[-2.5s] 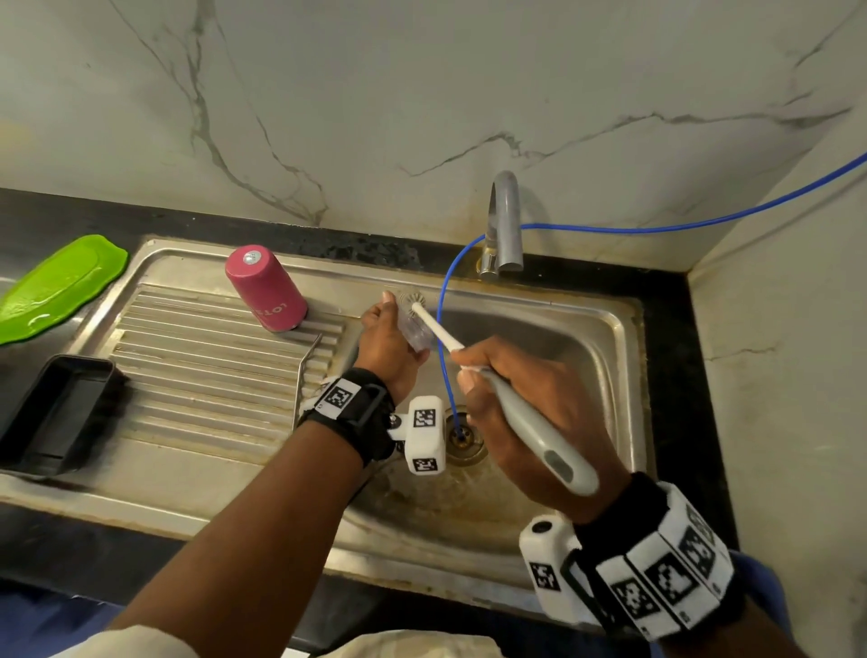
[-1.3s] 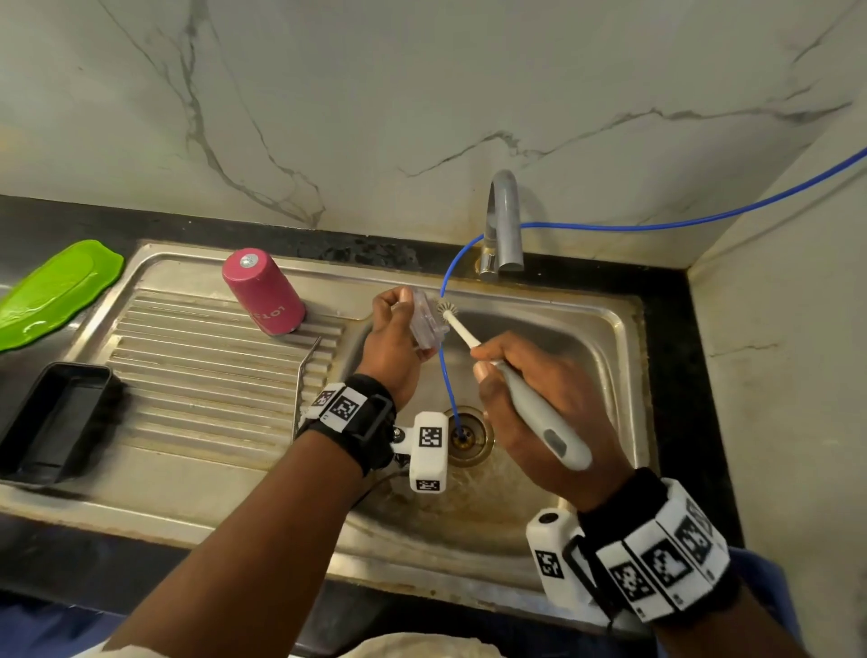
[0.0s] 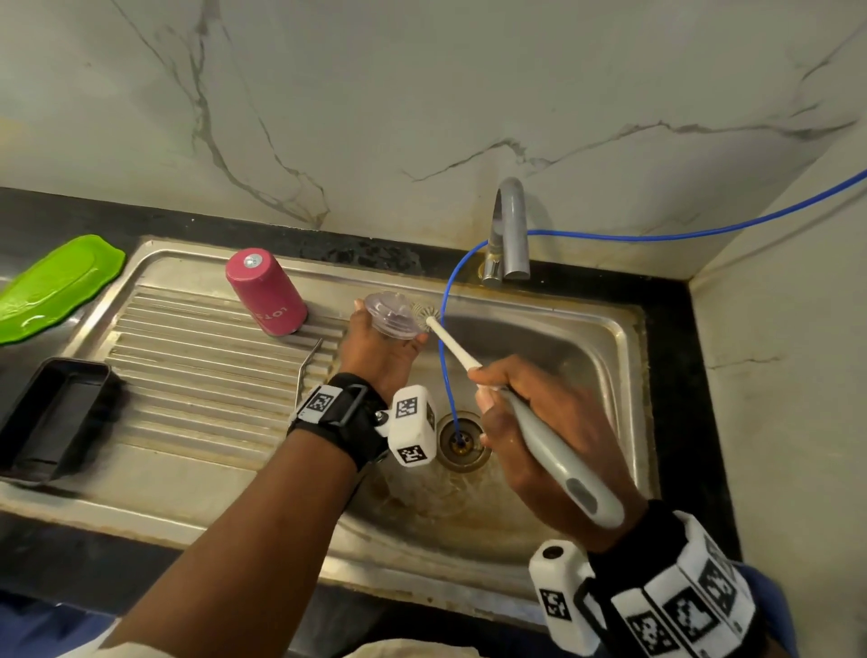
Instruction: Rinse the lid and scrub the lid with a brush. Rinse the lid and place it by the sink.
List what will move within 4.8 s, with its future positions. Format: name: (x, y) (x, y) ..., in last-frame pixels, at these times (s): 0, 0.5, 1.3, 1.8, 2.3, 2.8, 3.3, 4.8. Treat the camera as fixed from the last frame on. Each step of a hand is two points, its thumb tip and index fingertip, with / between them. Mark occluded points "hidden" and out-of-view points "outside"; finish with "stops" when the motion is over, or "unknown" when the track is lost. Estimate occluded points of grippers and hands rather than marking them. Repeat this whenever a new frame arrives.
clear round plastic lid: (394, 315) (406, 317) (499, 337) (500, 334) (439, 338) (429, 329) (489, 323) (491, 319)
white and grey bottle brush: (504, 400) (525, 402) (688, 367) (687, 386) stops
left hand: (360, 300)/(401, 305) (368, 301)/(415, 304) (476, 311)/(503, 322) (478, 307)/(496, 316) (409, 310)/(439, 322) (400, 304)/(434, 314) (472, 294)/(496, 314) (479, 317)/(485, 301)
right hand: (490, 389)/(478, 384) (521, 389)/(501, 386) (673, 397)/(667, 379) (690, 417)/(677, 397) (493, 324)/(516, 288) (469, 313)/(489, 273) (520, 306)/(497, 311) (523, 291)/(494, 301)

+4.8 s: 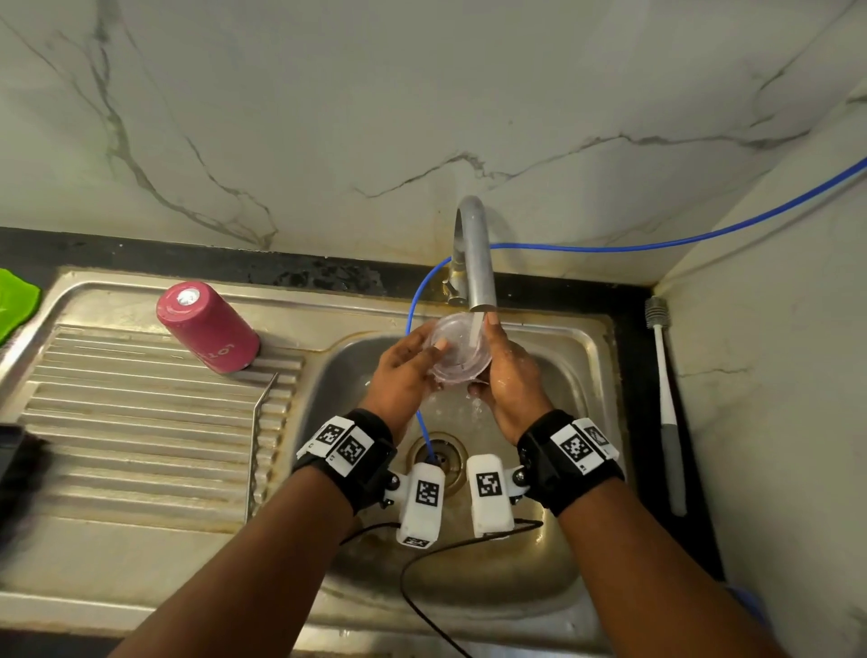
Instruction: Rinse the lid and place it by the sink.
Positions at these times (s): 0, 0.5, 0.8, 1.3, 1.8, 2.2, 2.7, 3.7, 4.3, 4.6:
clear round plastic lid: (459, 347) (459, 365) (474, 353) (458, 360) (458, 361) (484, 349) (461, 373) (463, 352) (475, 353) (473, 358)
left hand: (446, 346)/(452, 328) (451, 331)/(475, 345) (495, 367)/(475, 320) (458, 324)/(456, 311) (421, 344)/(460, 346) (430, 345)/(460, 368) (448, 355)/(454, 348) (430, 324)/(472, 355) (428, 263)/(445, 283) (458, 279)/(468, 287)
right hand: (491, 316)/(461, 327) (470, 351)/(454, 354) (527, 324)/(468, 342) (483, 359)/(454, 351) (437, 394)/(466, 322) (452, 377)/(476, 320) (472, 333)/(442, 363) (436, 375)/(462, 321) (453, 385)/(478, 323) (481, 326)/(458, 348)

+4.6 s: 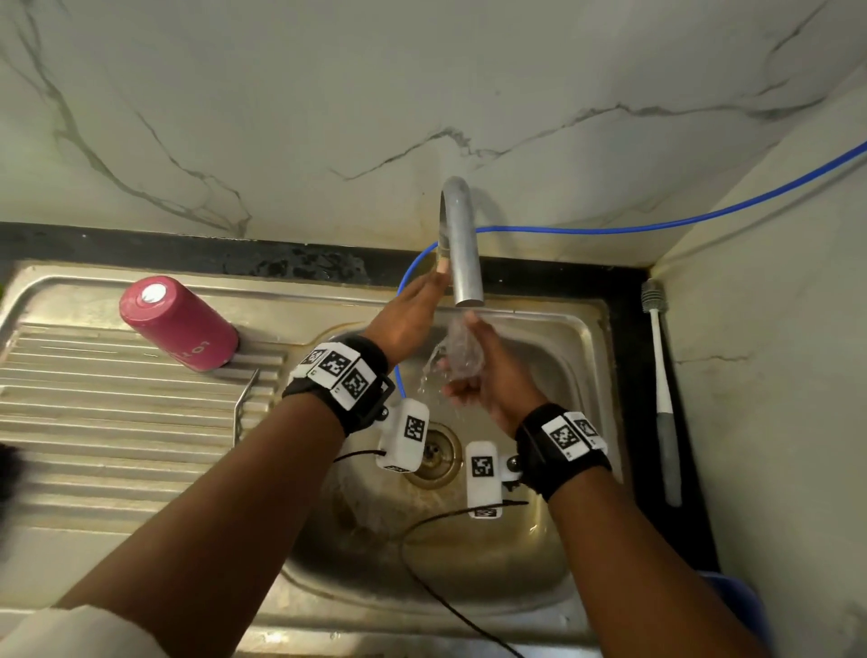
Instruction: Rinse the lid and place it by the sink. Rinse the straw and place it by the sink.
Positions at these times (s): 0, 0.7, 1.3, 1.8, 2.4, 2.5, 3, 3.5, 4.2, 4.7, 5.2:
clear round plastic lid: (462, 350) (452, 336) (312, 386) (190, 416) (178, 422) (177, 422) (153, 433) stops
bent metal straw: (236, 426) (236, 426) (236, 426) (236, 426) (225, 451) (234, 440) (399, 438) (492, 386) (469, 363) (455, 363) (452, 386)
left hand: (443, 267)/(455, 275) (478, 377)/(444, 293) (331, 428)/(293, 352) (194, 458)/(162, 395) (187, 443)/(136, 382) (186, 420)/(130, 370) (351, 362)/(368, 362) (446, 285)/(440, 289) (423, 273)/(436, 279) (456, 340)/(482, 328) (471, 332)/(473, 342)
right hand: (469, 316)/(446, 339) (522, 334)/(482, 356) (399, 389)/(397, 407) (222, 464)/(243, 460) (204, 474)/(227, 481) (213, 468)/(239, 479) (394, 463)/(409, 465) (469, 359)/(476, 388) (462, 353)/(477, 386) (457, 360)/(451, 369) (444, 367)/(441, 367)

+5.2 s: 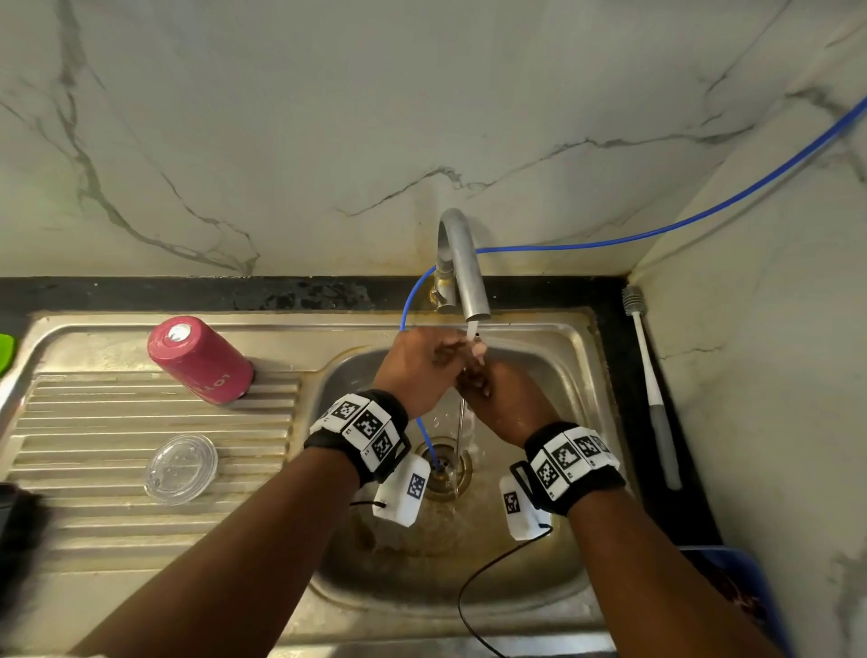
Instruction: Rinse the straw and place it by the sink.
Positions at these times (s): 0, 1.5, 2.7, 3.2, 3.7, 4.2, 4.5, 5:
bent metal straw: (463, 396) (464, 388) (452, 373) (460, 358) (534, 320) (509, 333) (489, 344) (464, 357)
left hand: (479, 343)/(480, 353) (452, 343)/(457, 337) (408, 388)/(411, 422) (410, 378)/(424, 408) (471, 349)/(477, 376) (452, 368)/(463, 383) (461, 352)/(453, 384) (462, 356)/(437, 391)
right hand: (455, 379)/(451, 379) (449, 371)/(459, 390) (483, 333)/(474, 348) (477, 333)/(473, 346) (530, 304)/(513, 322) (497, 321)/(481, 336) (520, 310)/(509, 328) (483, 329)/(474, 349)

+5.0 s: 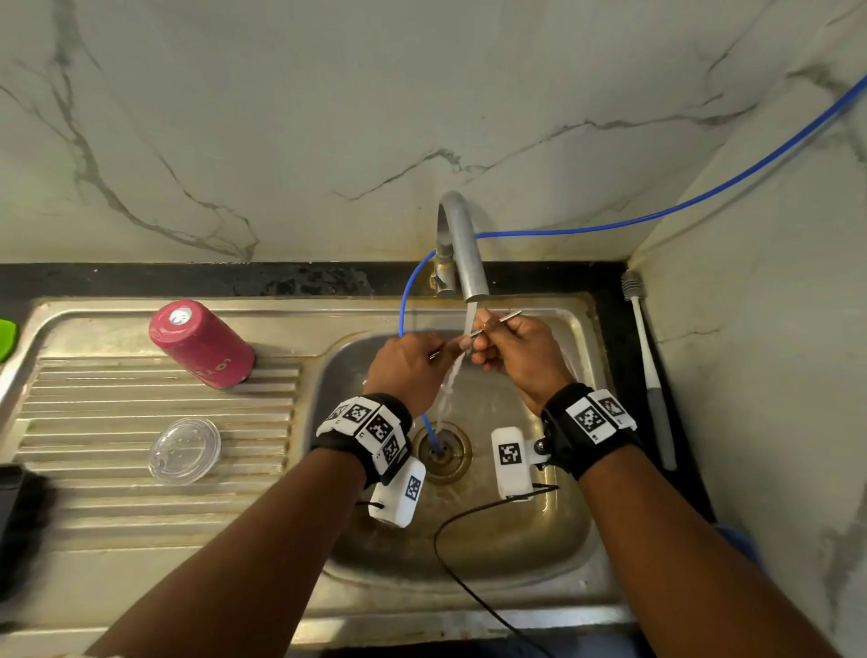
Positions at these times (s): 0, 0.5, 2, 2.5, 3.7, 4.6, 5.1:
bent metal straw: (463, 341) (453, 344) (466, 360) (466, 365) (461, 393) (466, 380) (425, 348)
left hand: (461, 340)/(437, 375) (463, 335)/(452, 361) (459, 331)/(477, 338) (466, 336)/(485, 327) (466, 337)/(473, 330) (460, 332)/(464, 323) (371, 337)/(365, 338)
right hand: (482, 313)/(474, 333) (486, 318)/(475, 328) (483, 348)/(460, 374) (453, 383)/(459, 376) (455, 395)/(456, 389) (454, 389)/(461, 397) (480, 358)/(476, 360)

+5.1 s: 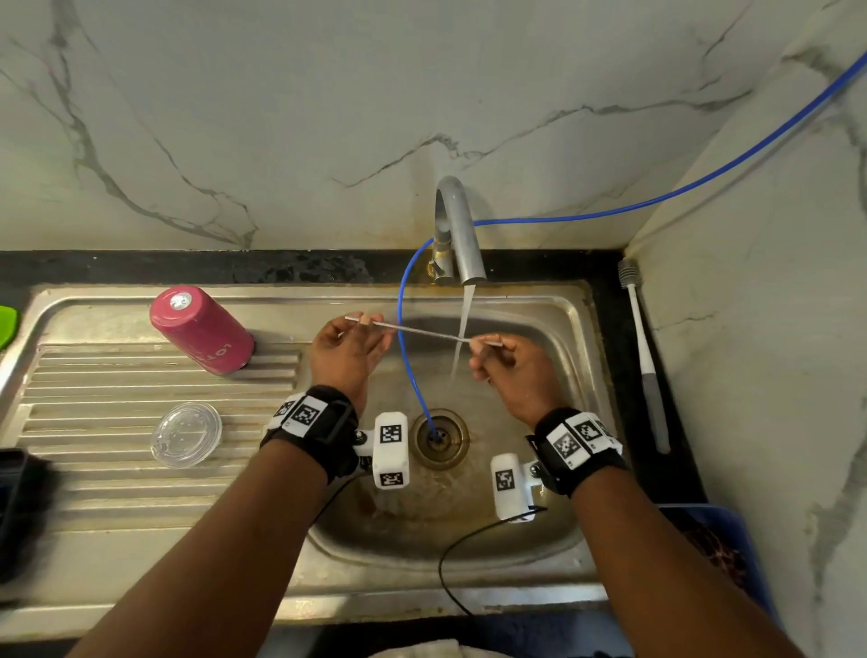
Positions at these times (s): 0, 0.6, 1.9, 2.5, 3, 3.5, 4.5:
bent metal straw: (423, 332) (447, 376) (458, 362) (482, 392) (430, 430) (247, 446) (240, 466)
left hand: (370, 322)/(363, 323) (436, 438)/(442, 437) (440, 287)/(447, 260) (438, 369)/(448, 359) (435, 428)/(441, 412) (249, 439)/(252, 445) (247, 459)/(238, 464)
right hand: (477, 342)/(474, 345) (450, 324)/(453, 325) (452, 324)/(461, 330) (489, 370)/(494, 374) (441, 384)/(447, 392) (330, 409)/(336, 409) (305, 441)/(314, 443)

